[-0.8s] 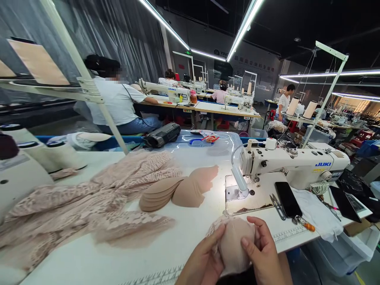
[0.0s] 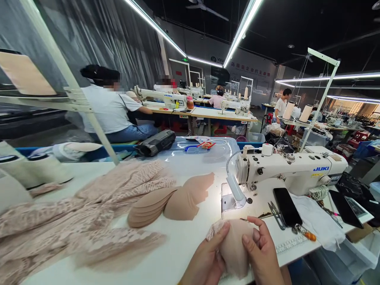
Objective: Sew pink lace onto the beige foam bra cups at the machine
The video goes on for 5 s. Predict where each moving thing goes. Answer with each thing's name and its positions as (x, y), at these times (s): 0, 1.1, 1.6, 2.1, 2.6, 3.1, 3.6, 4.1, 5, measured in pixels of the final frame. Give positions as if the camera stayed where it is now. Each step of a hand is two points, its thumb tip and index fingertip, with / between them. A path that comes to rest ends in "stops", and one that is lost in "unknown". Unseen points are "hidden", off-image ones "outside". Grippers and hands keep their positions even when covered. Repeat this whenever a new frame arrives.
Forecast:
beige foam bra cup with pink lace cover: (235, 245) hidden (229, 206) (237, 235) (236, 231) (235, 231) (235, 226) (234, 221) (238, 213)

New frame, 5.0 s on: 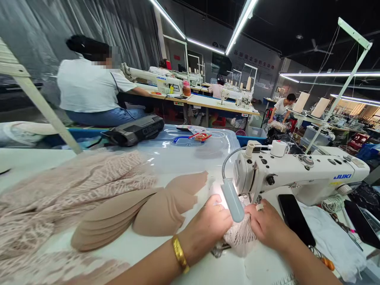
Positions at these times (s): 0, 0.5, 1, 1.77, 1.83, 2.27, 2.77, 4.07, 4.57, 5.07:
beige foam bra cup with pink lace cover: (236, 226) (235, 224) (228, 226) (230, 224) (231, 224) (232, 219) (232, 218) (227, 214) (227, 209) (220, 202)
left hand: (232, 216)/(236, 223) (227, 226)/(231, 232) (215, 252)/(229, 242) (213, 232)/(227, 232) (214, 230)/(227, 234) (212, 228)/(225, 233) (216, 227)/(226, 231) (225, 238)/(228, 247) (226, 222)/(224, 232) (212, 230)/(219, 234)
right hand: (255, 218)/(244, 217) (256, 217)/(244, 213) (244, 230)/(235, 229) (249, 224)/(239, 222) (249, 224)/(239, 221) (249, 220)/(238, 216) (250, 219)/(238, 213) (252, 232)/(246, 238) (250, 225)/(247, 231) (249, 221)/(245, 227)

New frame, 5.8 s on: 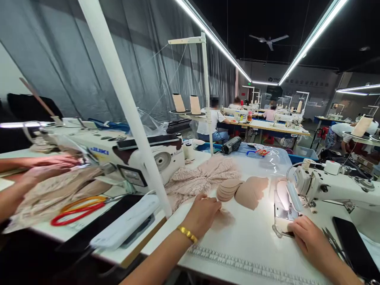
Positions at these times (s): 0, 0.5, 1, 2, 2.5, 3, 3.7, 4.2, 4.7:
pink lace piece: (214, 219) (262, 246) (256, 242) (254, 240) (263, 251) (267, 253) (267, 208) stops
beige foam bra cup: (246, 196) (246, 196) (246, 196) (253, 189) (255, 240) (258, 248) (272, 212) stops
left hand: (218, 207)/(221, 215) (260, 225)/(259, 232) (262, 221)/(255, 227) (248, 194)/(246, 193) (277, 229)/(263, 228) (271, 240)/(276, 227) (271, 215)/(273, 224) (278, 218)/(277, 225) (280, 217)/(281, 223)
right hand: (294, 230)/(288, 235) (276, 223)/(272, 232) (280, 223)/(278, 232) (278, 223)/(277, 232) (294, 215)/(279, 225) (281, 236)/(276, 234) (293, 222)/(286, 223) (297, 226)/(289, 228) (296, 226)/(287, 225)

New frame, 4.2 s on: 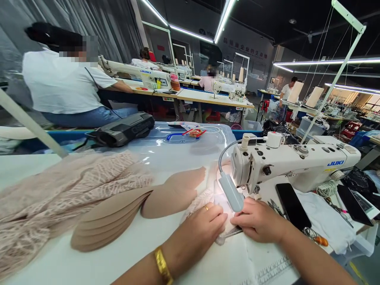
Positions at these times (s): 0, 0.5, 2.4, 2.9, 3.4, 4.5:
pink lace piece: (207, 209) (209, 208) hidden outside outside outside
beige foam bra cup: (209, 218) (212, 216) hidden outside outside outside
left hand: (220, 222)/(221, 231) (223, 220)/(226, 225) unknown

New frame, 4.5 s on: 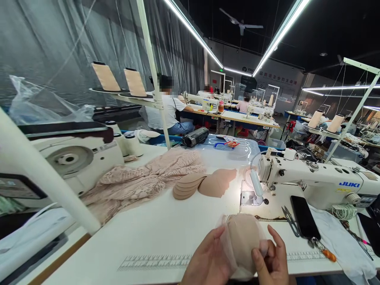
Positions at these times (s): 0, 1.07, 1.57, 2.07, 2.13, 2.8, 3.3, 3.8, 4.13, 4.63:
pink lace piece: (242, 244) (246, 253) (242, 236) (257, 239) (255, 234) (261, 229) (260, 231) (256, 224) (254, 221) (253, 214)
beige foam bra cup: (243, 241) (247, 251) (244, 235) (253, 236) (252, 229) (257, 223) (257, 223) (253, 216) (252, 215) (251, 209)
left hand: (229, 226)/(237, 219) (242, 230)/(245, 225) (241, 216)/(242, 216) (242, 253)/(233, 257) (240, 245)/(236, 249) (250, 226)/(250, 234) (246, 231)/(247, 236) (242, 216)/(241, 220) (239, 214)/(239, 215) (241, 208)/(245, 212)
right hand: (256, 249)/(267, 226) (260, 253)/(264, 226) (252, 247)/(262, 222) (255, 220)/(252, 225) (254, 213)/(254, 219) (265, 210)/(257, 212) (266, 209)/(256, 210) (267, 209)/(256, 209) (264, 213)/(261, 220) (269, 209)/(260, 208)

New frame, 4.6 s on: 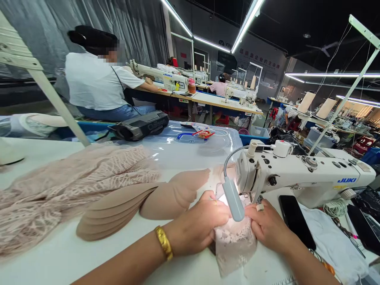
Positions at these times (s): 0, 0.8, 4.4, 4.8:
pink lace piece: (234, 235) (233, 230) (226, 214) (231, 215)
beige foam bra cup: (232, 227) (231, 224) (226, 214) (231, 215)
right hand: (255, 220)/(243, 222) (258, 212)/(246, 210) (253, 211)/(248, 209) (252, 211)/(248, 211)

